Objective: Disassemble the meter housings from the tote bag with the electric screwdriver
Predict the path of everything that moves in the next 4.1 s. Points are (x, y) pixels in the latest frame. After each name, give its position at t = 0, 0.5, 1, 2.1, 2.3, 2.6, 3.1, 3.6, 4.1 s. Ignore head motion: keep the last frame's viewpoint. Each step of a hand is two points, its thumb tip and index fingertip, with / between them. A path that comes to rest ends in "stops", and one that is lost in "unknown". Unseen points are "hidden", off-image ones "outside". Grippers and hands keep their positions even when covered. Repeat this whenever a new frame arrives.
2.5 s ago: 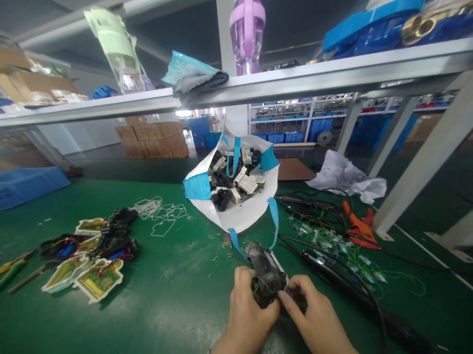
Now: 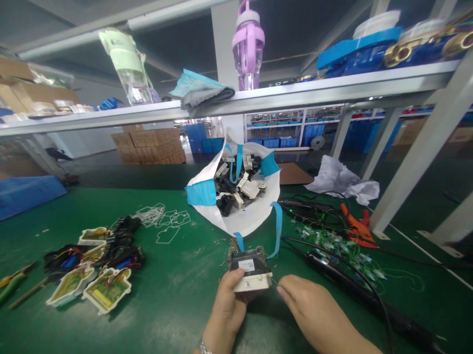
black meter housing: (249, 267) (252, 274) (254, 277) (247, 270) (243, 270) (243, 270) (246, 272) (251, 275) (255, 279)
white meter cover with circuit board: (253, 283) (255, 292) (256, 297) (253, 287) (249, 287) (247, 287) (251, 291) (255, 292) (257, 299)
green seal wire with tag: (275, 282) (280, 293) (279, 278) (275, 287) (269, 290) (269, 288) (269, 285) (272, 279) (276, 288)
left hand: (245, 269)/(248, 267) (248, 274)/(249, 266) (249, 279)/(252, 270) (246, 271)/(243, 262) (241, 270)/(241, 264) (239, 269)/(241, 261) (244, 274)/(246, 262) (247, 276)/(250, 266) (253, 282)/(254, 270)
right hand: (281, 288)/(284, 304) (289, 294)/(296, 314) (285, 266)/(282, 274) (276, 290)/(274, 280) (271, 295)/(272, 306) (272, 289)/(273, 296) (268, 273)/(270, 281) (276, 262)/(279, 270) (274, 264)/(283, 280)

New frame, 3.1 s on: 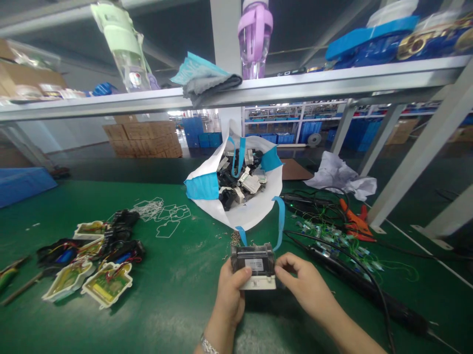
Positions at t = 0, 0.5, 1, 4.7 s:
black meter housing: (253, 265) (258, 268) (262, 272) (287, 282)
white meter cover with circuit board: (259, 283) (262, 284) (265, 291) hidden
black electric screwdriver: (355, 282) (355, 282) (355, 282) (398, 233)
left hand: (251, 267)/(252, 255) (254, 269)/(256, 259) (261, 275)/(260, 263) (286, 298)/(275, 273)
right hand: (276, 266)/(277, 274) (284, 255)/(287, 263) (284, 257)/(291, 273) (379, 226)/(389, 194)

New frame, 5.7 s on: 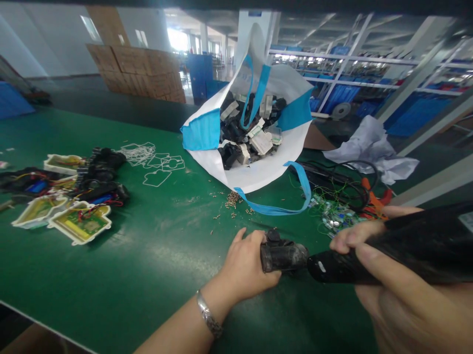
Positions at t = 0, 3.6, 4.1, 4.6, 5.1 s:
black meter housing: (282, 255) (268, 254) (266, 249) (271, 252) (258, 250)
black electric screwdriver: (399, 248) hidden (292, 210) (435, 198) hidden
left hand: (275, 270)/(274, 240) (275, 281)/(279, 274) (273, 281)/(277, 259) (242, 260)/(260, 238) (237, 256)/(251, 239)

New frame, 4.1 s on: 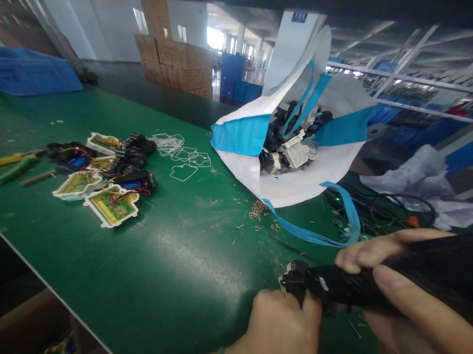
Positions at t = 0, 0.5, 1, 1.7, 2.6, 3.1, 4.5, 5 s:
black meter housing: (296, 281) (307, 289) (289, 282) (295, 286) (297, 268) (310, 283) (284, 263) (288, 270)
white meter cover with circuit board: (285, 280) hidden hidden hidden (358, 309) (381, 327) (368, 325) (378, 342)
black electric screwdriver: (399, 275) hidden hidden hidden (465, 353) outside stops
left hand: (304, 323)/(310, 298) (271, 289)/(294, 268) (265, 283)/(283, 266) (274, 287)/(297, 264) (310, 283)/(293, 261) (327, 301)/(309, 270) (278, 240)/(278, 249) (286, 246)/(286, 255)
right hand: (396, 265)/(423, 241) outside (435, 274)/(457, 262) (429, 281)/(469, 285) (372, 294)/(368, 273) (338, 310)/(325, 256) (361, 294)/(335, 259) (317, 317)/(309, 305)

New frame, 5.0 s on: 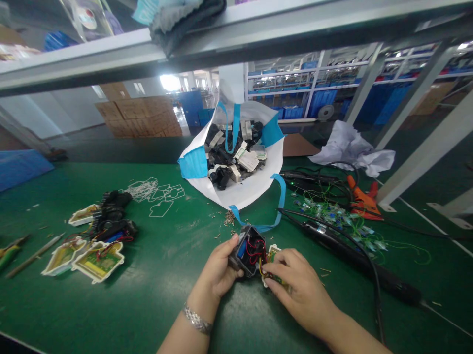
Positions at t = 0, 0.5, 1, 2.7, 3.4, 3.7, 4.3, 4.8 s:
white meter cover with circuit board: (274, 266) (280, 256) (280, 254) (278, 273) stops
black electric screwdriver: (356, 260) (356, 260) (356, 260) (381, 219) (283, 213) (284, 210) (285, 219) (290, 219)
left hand: (240, 234)/(248, 242) (242, 238)/(250, 245) (243, 239)/(249, 244) (239, 242)/(243, 239) (243, 243)/(245, 236) (243, 241)/(245, 235) (239, 241)/(239, 241) (245, 271)/(247, 273)
right hand: (270, 277)/(263, 271) (267, 270)/(259, 262) (267, 269)/(263, 270) (386, 203)/(382, 170) (267, 223)/(279, 201) (269, 214)/(282, 196) (277, 212)/(284, 208) (284, 208)/(290, 202)

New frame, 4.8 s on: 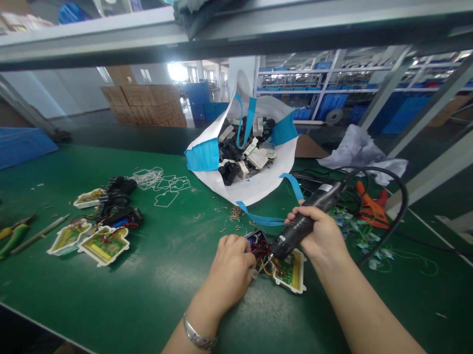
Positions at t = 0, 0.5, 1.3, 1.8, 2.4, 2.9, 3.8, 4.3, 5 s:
black meter housing: (258, 249) (261, 253) (259, 255) (264, 260) (262, 267) (273, 227) (282, 225) (279, 236) (281, 232)
black electric screwdriver: (307, 220) (382, 226) (383, 287) stops
thin white gasket: hidden hidden hidden hidden hidden (281, 244) (263, 253) (280, 269) (288, 261)
left hand: (253, 267)/(254, 270) (253, 245)/(258, 246) (249, 251)/(257, 243) (262, 256)/(270, 251) (265, 262)/(271, 257) (274, 273)/(282, 261) (254, 261)/(262, 253) (270, 276)/(271, 279) (277, 267)/(276, 286)
right hand: (299, 209)/(304, 202) (346, 229)/(350, 211) (296, 242)/(290, 234) (258, 235)/(252, 234) (258, 254)/(252, 245) (281, 220)/(279, 213) (292, 220)/(290, 213) (285, 226)/(282, 219) (291, 278)/(286, 252)

